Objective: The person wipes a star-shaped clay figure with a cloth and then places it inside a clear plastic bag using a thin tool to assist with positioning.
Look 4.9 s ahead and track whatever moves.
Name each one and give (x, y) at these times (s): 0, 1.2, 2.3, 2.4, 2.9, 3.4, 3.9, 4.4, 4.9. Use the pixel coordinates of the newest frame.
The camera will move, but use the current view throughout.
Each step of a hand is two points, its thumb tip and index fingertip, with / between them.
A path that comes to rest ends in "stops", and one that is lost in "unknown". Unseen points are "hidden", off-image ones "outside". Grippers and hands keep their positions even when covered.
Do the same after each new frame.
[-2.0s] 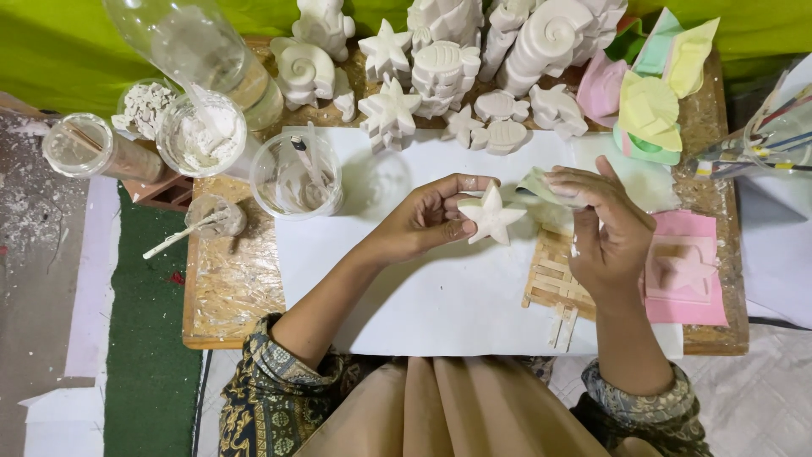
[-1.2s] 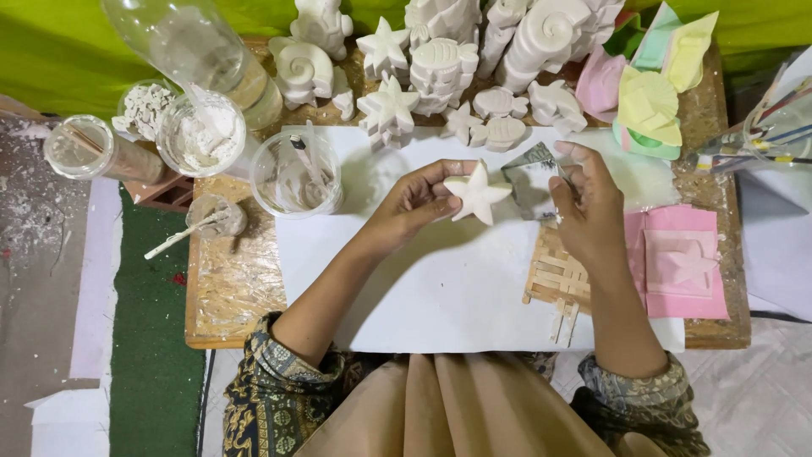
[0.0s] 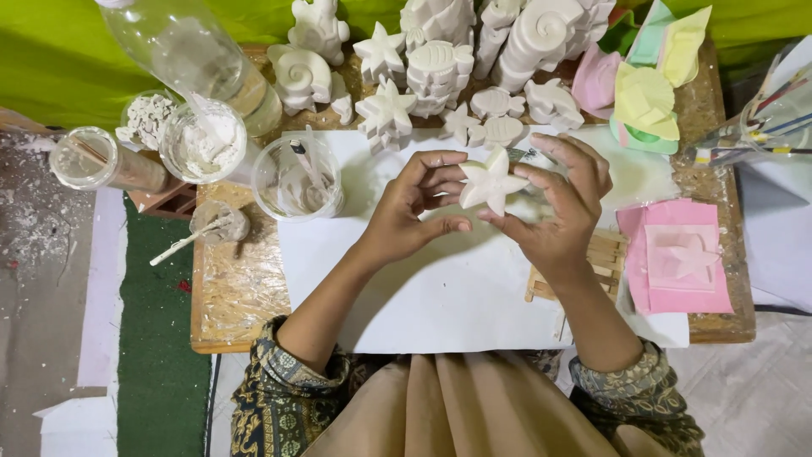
white star-shaped clay figure: (491, 183) (473, 198) (470, 210) (473, 213) (479, 207) (483, 204) (488, 191) (479, 199) (511, 220)
left hand: (466, 224)/(458, 159) (448, 198)/(458, 148) (447, 208)/(450, 206) (451, 213)/(453, 213) (439, 192)/(452, 191) (461, 227)/(454, 179) (463, 228)/(444, 143) (457, 202)/(466, 164) (499, 236)/(485, 170)
right hand: (476, 208)/(513, 175) (478, 217)/(504, 176) (513, 227)/(493, 233) (504, 226)/(484, 210) (505, 207)/(496, 208) (512, 199)/(506, 198) (519, 204)/(515, 180) (497, 221)/(498, 217) (518, 258)/(519, 211)

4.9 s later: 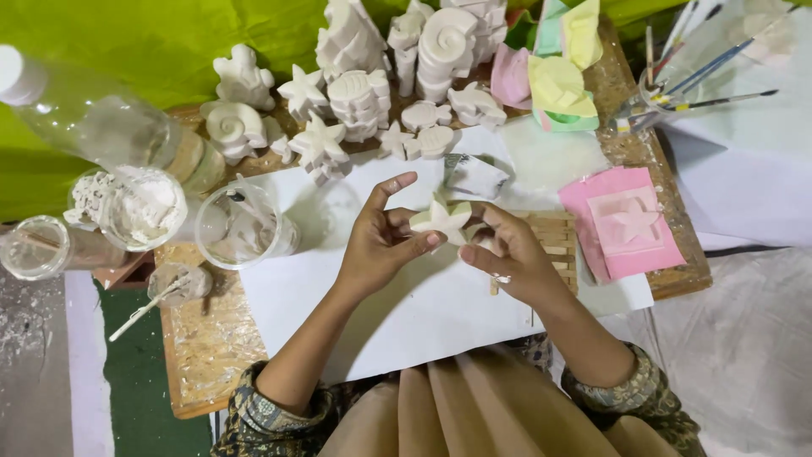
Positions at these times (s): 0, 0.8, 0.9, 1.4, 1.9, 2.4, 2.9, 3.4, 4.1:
white star-shaped clay figure: (443, 223) (526, 223) (523, 222) (531, 226) (580, 216) (590, 211) (477, 167) (404, 144) (379, 142)
clear plastic bag: (554, 154) (554, 154) (554, 154) (556, 152) (563, 122) (588, 92) (539, 119) (427, 141) (379, 100)
left hand: (436, 241)/(413, 181) (518, 244)/(492, 188) (514, 242)/(489, 187) (521, 246)/(505, 191) (571, 228)/(547, 175) (576, 231)/(582, 193) (467, 198)/(464, 145) (400, 183)/(387, 128) (387, 171)/(359, 126)
right hand: (452, 258)/(446, 213) (573, 183)/(570, 162) (574, 171)/(574, 167) (582, 130)/(583, 129) (584, 82)/(585, 87) (627, 27)/(632, 34) (560, 48)/(553, 45) (453, 21)/(462, 8) (394, 157)/(396, 148)

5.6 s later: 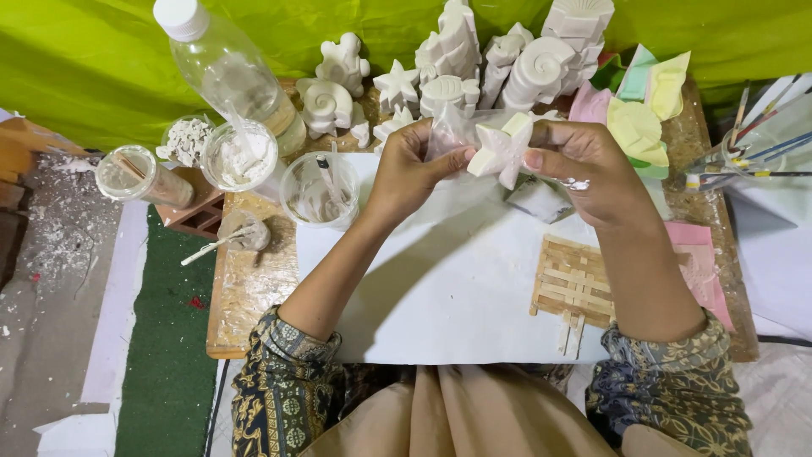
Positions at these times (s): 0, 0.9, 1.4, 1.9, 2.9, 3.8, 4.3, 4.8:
white star-shaped clay figure: (501, 149) (549, 120) (524, 132) (522, 131) (515, 157) (510, 158) (494, 162) (481, 141)
clear plastic bag: (463, 152) (488, 190) (489, 193) (490, 199) (484, 200) (485, 183) (481, 191) (475, 175)
left hand: (476, 154)/(464, 149) (489, 204)/(473, 176) (489, 210)/(476, 177) (489, 208)/(470, 183) (490, 205)/(469, 185) (484, 199)/(474, 170) (493, 176)/(480, 187) (470, 144)/(474, 147)
right hand: (520, 159)/(511, 150) (576, 119)/(573, 125) (547, 133)/(545, 134) (545, 134)/(549, 138) (534, 157)/(554, 162) (529, 169)/(536, 150) (504, 162)/(535, 168) (497, 172)/(492, 110)

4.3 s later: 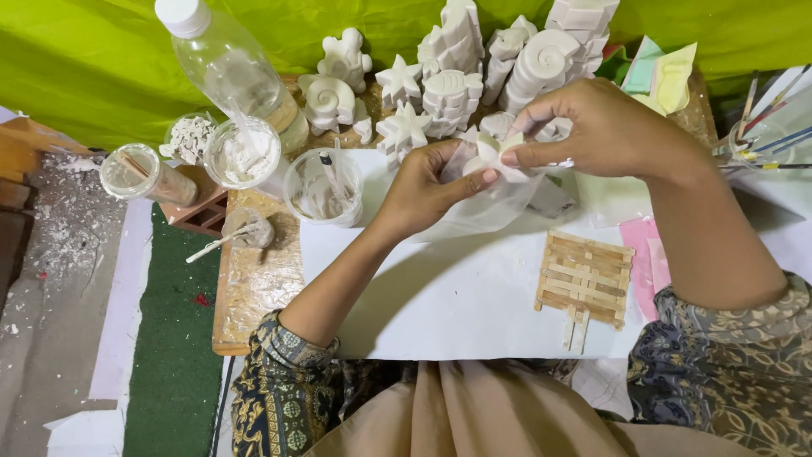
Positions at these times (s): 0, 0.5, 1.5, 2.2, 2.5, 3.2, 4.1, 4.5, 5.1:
white star-shaped clay figure: (495, 159) (482, 137) (490, 149) (480, 137) (475, 141) (473, 146) (482, 156) (478, 159) (480, 150)
clear plastic bag: (482, 188) (476, 171) (475, 180) (473, 171) (473, 172) (474, 183) (480, 183) (474, 188) (477, 166)
left hand: (493, 173)/(481, 183) (470, 140)/(474, 143) (462, 163)/(473, 128) (463, 141)/(478, 117) (439, 126)/(461, 98) (430, 118)/(464, 90) (465, 147)/(480, 127) (460, 136)/(457, 149) (457, 124)/(451, 136)
right hand: (505, 158)/(536, 164) (498, 168)/(492, 106) (518, 174)/(505, 121) (498, 144)/(489, 104) (499, 143)/(492, 113) (503, 140)/(502, 132) (502, 122)/(505, 129) (513, 135)/(494, 144) (511, 124)/(508, 130)

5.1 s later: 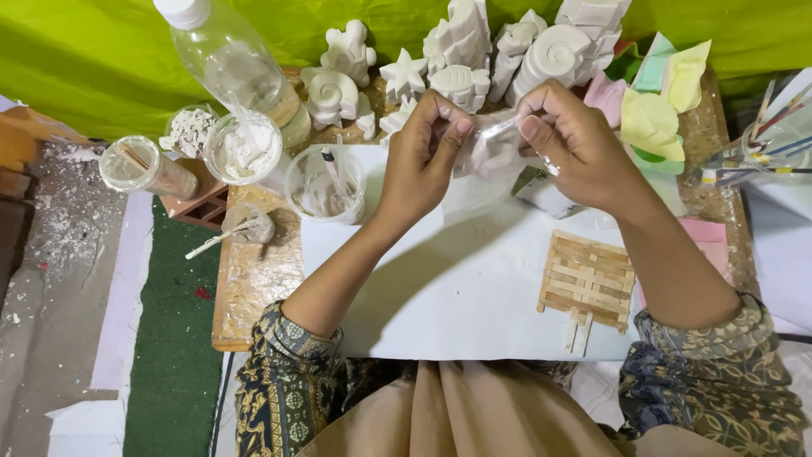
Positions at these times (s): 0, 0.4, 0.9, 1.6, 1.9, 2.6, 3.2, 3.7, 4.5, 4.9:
white star-shaped clay figure: (488, 149) (483, 157) (494, 155) (493, 149) (492, 161) (472, 174) (475, 190) (467, 166) (476, 195) (476, 198)
clear plastic bag: (485, 165) (481, 175) (497, 171) (504, 163) (503, 160) (475, 149) (486, 144) (456, 121) (481, 146) (503, 158)
left hand: (466, 121)/(459, 133) (460, 107)/(457, 120) (466, 116)/(465, 102) (482, 149)/(485, 154) (469, 135)/(465, 151) (435, 114)/(437, 119) (483, 187)/(482, 173) (469, 163)/(443, 116) (494, 218)/(469, 155) (493, 221)/(485, 181)
right hand: (521, 121)/(518, 128) (490, 160)/(474, 122) (496, 144)/(504, 129) (529, 102)/(523, 110) (531, 103)/(531, 113) (481, 159)/(483, 157) (495, 139)/(493, 138) (481, 184)/(486, 173) (519, 145)/(515, 148) (548, 109)/(545, 108)

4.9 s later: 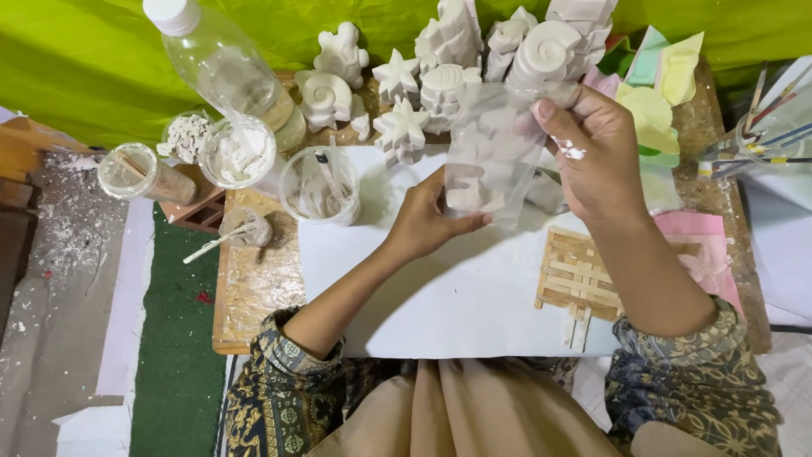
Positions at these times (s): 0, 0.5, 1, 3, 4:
white star-shaped clay figure: (469, 196) (466, 194) (465, 190) (561, 226) (599, 242)
clear plastic bag: (495, 155) (491, 159) (488, 145) (605, 195) (654, 215)
thin paintbrush with yellow band: (761, 161) (761, 161) (761, 161) (761, 161) (778, 165)
left hand: (487, 218)/(478, 179) (483, 214)/(480, 176) (486, 212)/(480, 186) (575, 253)/(573, 224) (611, 272)/(608, 244)
right hand: (537, 105)/(534, 104) (484, 118)/(513, 111) (524, 124)/(535, 101) outside outside/(794, 147)

